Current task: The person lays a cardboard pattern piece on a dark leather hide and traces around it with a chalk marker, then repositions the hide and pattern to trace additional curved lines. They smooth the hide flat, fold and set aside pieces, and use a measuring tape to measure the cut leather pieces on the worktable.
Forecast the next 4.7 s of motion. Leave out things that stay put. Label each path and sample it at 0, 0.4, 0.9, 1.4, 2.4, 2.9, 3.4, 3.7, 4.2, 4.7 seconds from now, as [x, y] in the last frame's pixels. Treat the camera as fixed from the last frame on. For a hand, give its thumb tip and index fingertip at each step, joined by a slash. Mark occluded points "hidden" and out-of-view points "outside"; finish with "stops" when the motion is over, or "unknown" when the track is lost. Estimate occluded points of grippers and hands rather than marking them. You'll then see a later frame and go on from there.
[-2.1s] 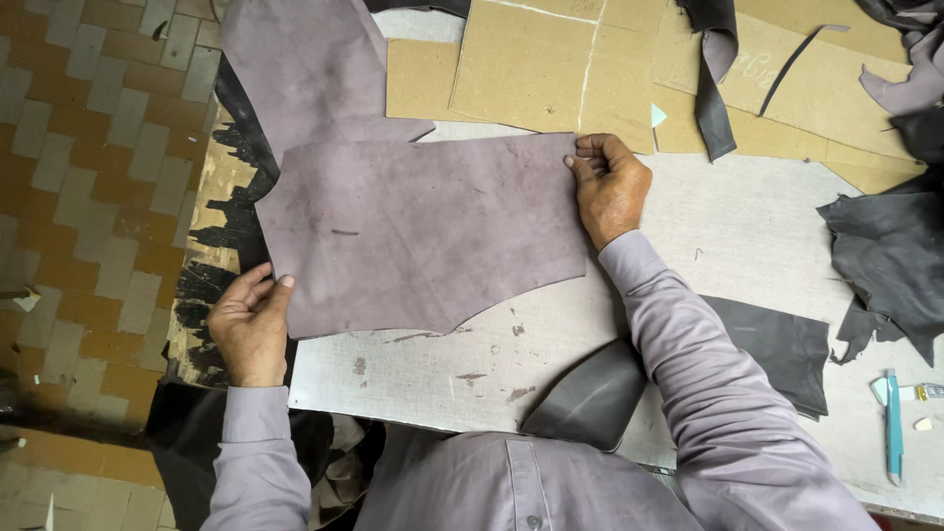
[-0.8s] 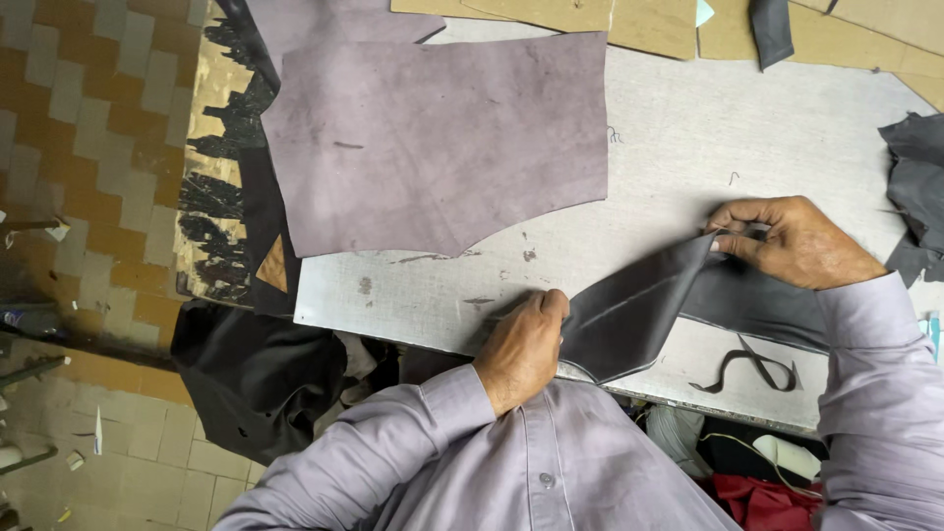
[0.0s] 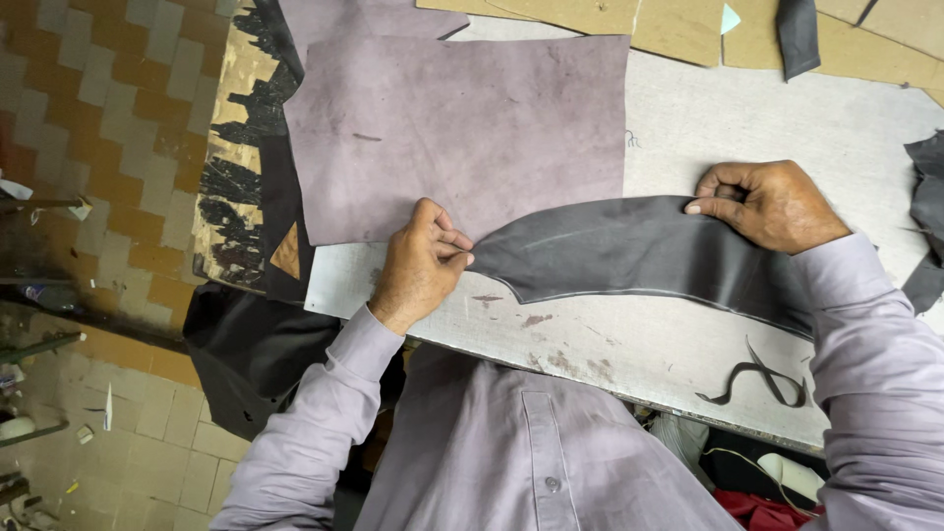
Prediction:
curved dark leather piece: [656, 254] [656, 257] [652, 253] [661, 253] [674, 251] [675, 249] [669, 251] [655, 253] [655, 252] [663, 251]
left hand: [467, 252]/[448, 226] [466, 258]/[434, 234] [455, 249]/[428, 223] [454, 250]/[446, 244] [459, 264]/[438, 230] [462, 259]/[423, 241] [452, 262]/[416, 245] [442, 264]/[406, 242] [441, 259]/[406, 237] [478, 291]/[451, 280]
right hand: [690, 210]/[699, 205] [705, 219]/[708, 215] [707, 210]/[704, 203] [690, 214]/[704, 216] [763, 229]/[785, 206] [749, 216]/[752, 216] [745, 221]/[752, 217] [729, 222]/[737, 215] stops

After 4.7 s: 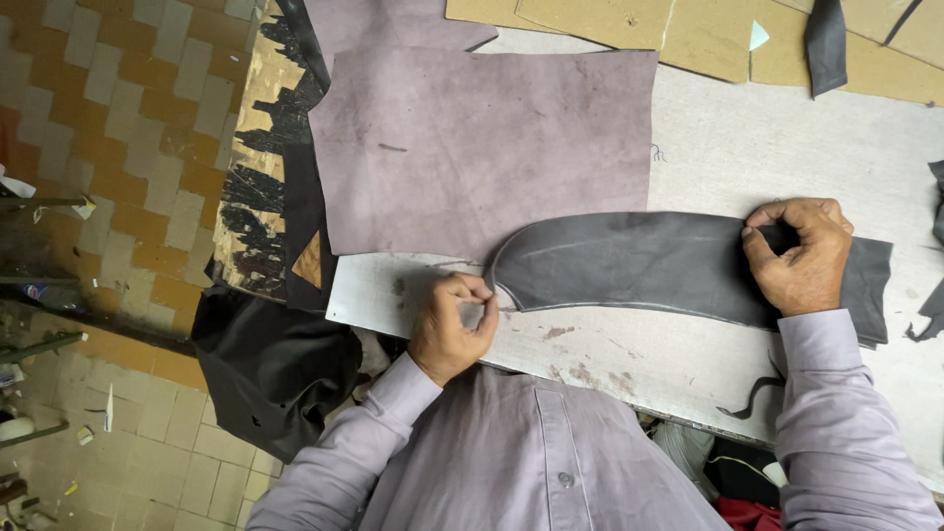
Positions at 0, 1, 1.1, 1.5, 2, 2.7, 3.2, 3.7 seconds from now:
curved dark leather piece: [681, 263] [672, 264] [673, 264] [650, 263] [677, 260] [680, 262] [675, 272] [689, 264]
left hand: [495, 300]/[470, 289] [545, 357]/[526, 269] [541, 351]/[524, 268] [523, 342]/[510, 271] [484, 291]/[473, 250] [484, 254]/[472, 248] [485, 256]/[479, 249] [488, 250]/[479, 246]
right hand: [746, 230]/[749, 228] [740, 226]/[752, 230] [731, 230]/[746, 231] [693, 311]/[796, 273] [847, 316]/[873, 299] [863, 291]/[873, 289] [830, 357]/[833, 342] [863, 285]/[882, 287]

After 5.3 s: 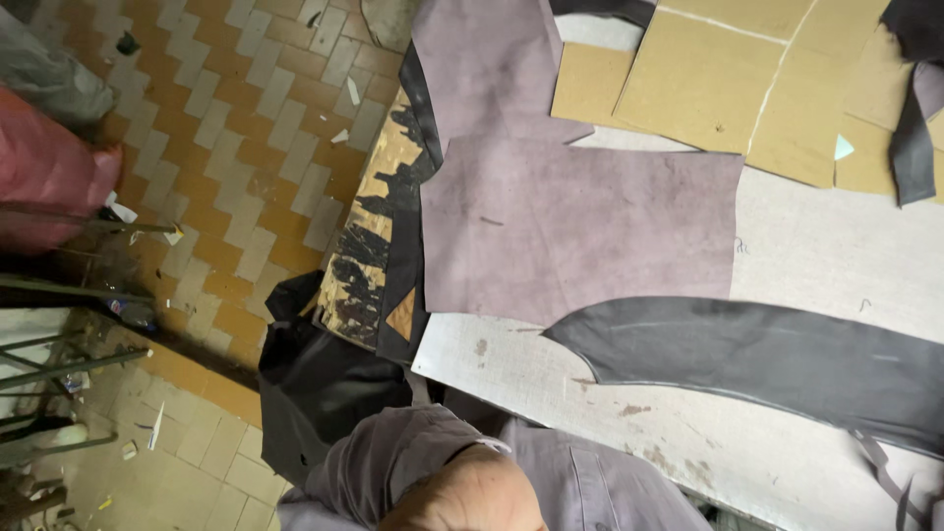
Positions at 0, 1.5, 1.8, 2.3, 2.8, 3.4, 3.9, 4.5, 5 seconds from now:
smaller mauve leather panel: [487, 71] outside [507, 93] [807, 384] [845, 197] [816, 191] [823, 195] [828, 210] [827, 220]
right hand: [933, 400]/[931, 395] outside outside [890, 432]/[902, 381] outside [888, 240]/outside [902, 235]/outside [907, 249]/outside [908, 244]/[938, 214]

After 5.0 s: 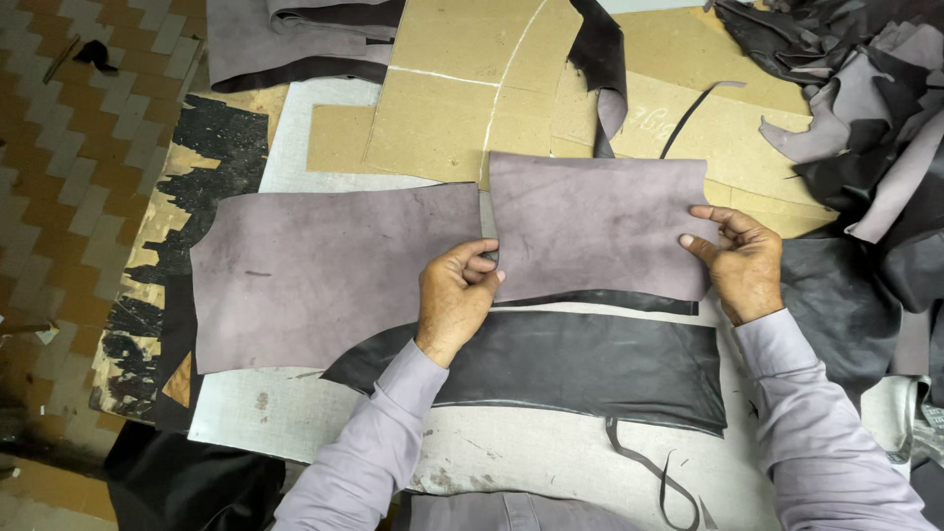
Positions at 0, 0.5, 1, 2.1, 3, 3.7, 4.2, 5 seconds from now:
smaller mauve leather panel: [597, 230] [578, 235] [564, 232] [563, 237] [571, 239] [575, 238] [578, 234] [567, 236]
left hand: [502, 272]/[499, 242] [483, 283]/[480, 250] [461, 264]/[451, 236] [458, 259]/[448, 246] [468, 238]/[461, 232] stops
right hand: [680, 242]/[693, 213] [658, 245]/[671, 215] [671, 266]/[685, 236] [662, 290]/[679, 271] [671, 283]/[673, 274] [678, 280]/[681, 271] [694, 266]/[696, 260] [670, 282]/[675, 276]

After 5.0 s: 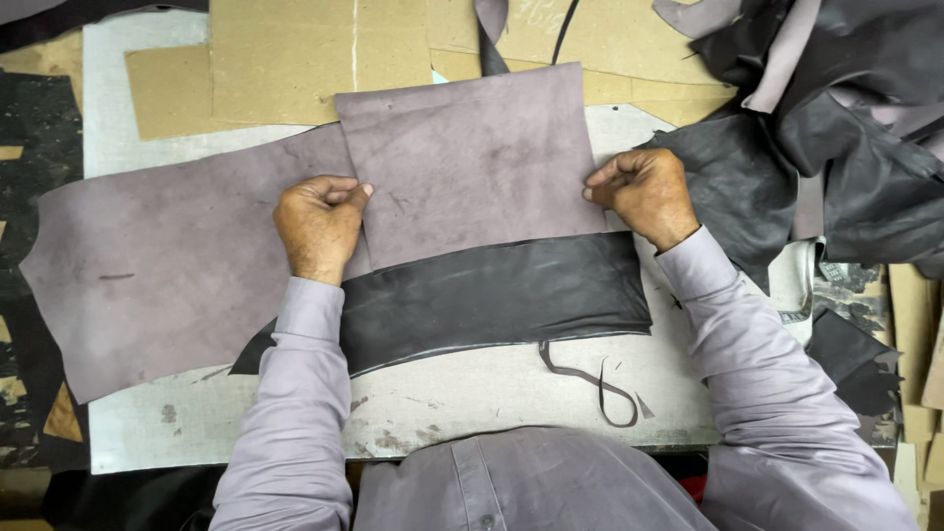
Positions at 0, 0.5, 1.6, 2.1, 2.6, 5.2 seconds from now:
measuring tape: [801, 292] [801, 292] [801, 292] [801, 292] [799, 275] [601, 358]
large crumpled dark leather hide: [863, 81] [863, 81] [863, 81] [863, 81] [863, 81] [898, 73]
left hand: [368, 187]/[356, 182] [318, 281]/[308, 272] [283, 344]/[266, 325] unknown
right hand: [589, 194]/[593, 186] [633, 242]/[639, 233] [583, 341]/[594, 326] [624, 393]/[641, 383] [809, 254]/[822, 254] [887, 208]/outside

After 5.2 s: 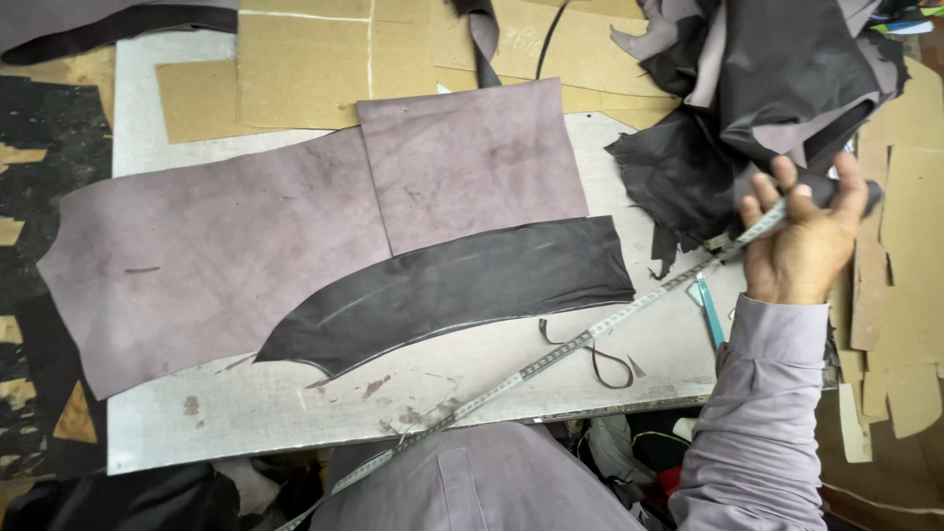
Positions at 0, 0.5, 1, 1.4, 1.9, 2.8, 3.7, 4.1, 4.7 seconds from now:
measuring tape: [590, 336] [567, 332] [548, 352] [490, 387] [449, 386] [452, 373] [466, 360] [452, 341] [364, 383]
large crumpled dark leather hide: [797, 81] [799, 102] [741, 115] [741, 115] [741, 115] [741, 115] [741, 115] [741, 115] hidden
right hand: [802, 188]/[839, 157] [728, 204]/[828, 149] [712, 233]/[762, 210] [537, 410]/[508, 372] [518, 447]/[456, 389] [455, 383]/[454, 379] [478, 375]/[465, 363] [449, 312]/[438, 296] [390, 402]/[378, 373]

